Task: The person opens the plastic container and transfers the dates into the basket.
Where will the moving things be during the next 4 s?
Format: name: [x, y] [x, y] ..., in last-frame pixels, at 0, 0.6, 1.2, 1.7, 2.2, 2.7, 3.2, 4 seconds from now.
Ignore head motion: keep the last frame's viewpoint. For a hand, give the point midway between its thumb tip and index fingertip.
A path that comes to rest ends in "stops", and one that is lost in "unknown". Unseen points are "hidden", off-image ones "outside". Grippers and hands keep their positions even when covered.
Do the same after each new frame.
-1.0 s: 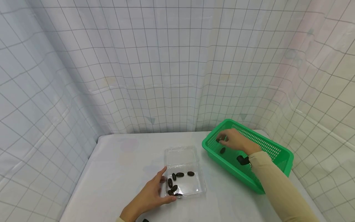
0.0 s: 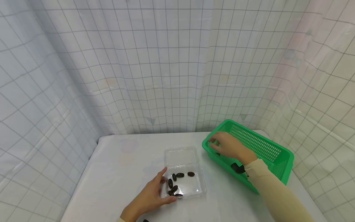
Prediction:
dark brown date: [175, 189] [175, 189] [175, 189] [175, 189] [175, 188] [181, 188] [181, 189] [189, 182]
right hand: [203, 144] [191, 154] [177, 173] [172, 188] [170, 193] [176, 187] [176, 189] [184, 183]

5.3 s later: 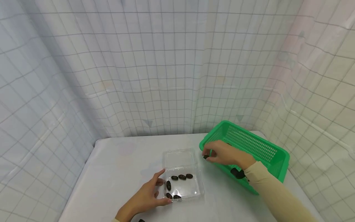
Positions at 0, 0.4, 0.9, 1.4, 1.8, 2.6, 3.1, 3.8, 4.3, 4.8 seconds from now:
dark brown date: [206, 157] [214, 151] [222, 148] [226, 146] [226, 146] hidden hidden [229, 151] stops
right hand: [199, 158] [207, 153] [215, 150] [219, 148] [220, 148] [215, 147] [201, 153] [177, 178] [167, 194] [165, 197]

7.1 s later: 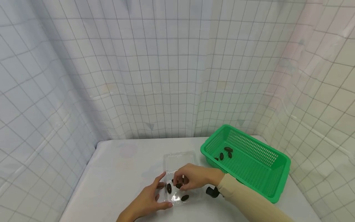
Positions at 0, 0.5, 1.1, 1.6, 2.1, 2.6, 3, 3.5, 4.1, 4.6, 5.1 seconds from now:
dark brown date: [179, 186] [185, 181] [194, 173] [201, 168] [209, 161] [218, 155] [225, 152] [236, 151] [240, 148] [241, 150] [242, 151]
right hand: [172, 188] [179, 183] [187, 176] [194, 171] [202, 162] [211, 157] [219, 154] [229, 153] [234, 151] [234, 150] [224, 149]

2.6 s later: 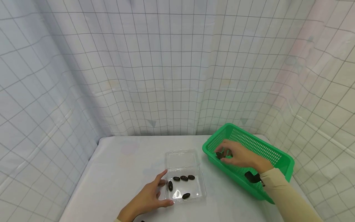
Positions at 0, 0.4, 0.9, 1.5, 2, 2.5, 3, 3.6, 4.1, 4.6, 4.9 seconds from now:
dark brown date: [220, 155] [227, 152] [238, 150] [243, 148] [244, 149] [245, 151] stops
right hand: [213, 156] [221, 153] [231, 152] [236, 150] [236, 149] [227, 148] [209, 157] [186, 175] [180, 185] [178, 193] [178, 196]

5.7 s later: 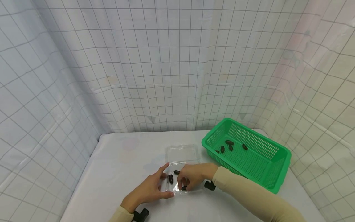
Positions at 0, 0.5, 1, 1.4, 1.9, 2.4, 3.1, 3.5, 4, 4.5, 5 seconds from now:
dark brown date: [184, 188] [184, 184] [185, 179] [188, 175] [193, 169] [201, 161] [212, 152] [219, 150] [223, 149] [228, 149] [229, 159]
right hand: [179, 189] [179, 185] [180, 180] [182, 176] [188, 169] [196, 163] [206, 154] [213, 150] [218, 150] [221, 149] [219, 148]

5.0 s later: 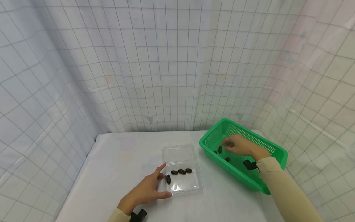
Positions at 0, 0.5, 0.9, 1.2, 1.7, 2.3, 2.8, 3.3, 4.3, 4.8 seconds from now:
dark brown date: [168, 179] [168, 179] [168, 179] [168, 179] [168, 179] [169, 180] [169, 181] [173, 185] [176, 180] [178, 179]
right hand: [217, 148] [196, 150] [180, 159] [174, 167] [166, 178] [165, 181] [166, 182] [168, 183] [170, 180] [172, 179]

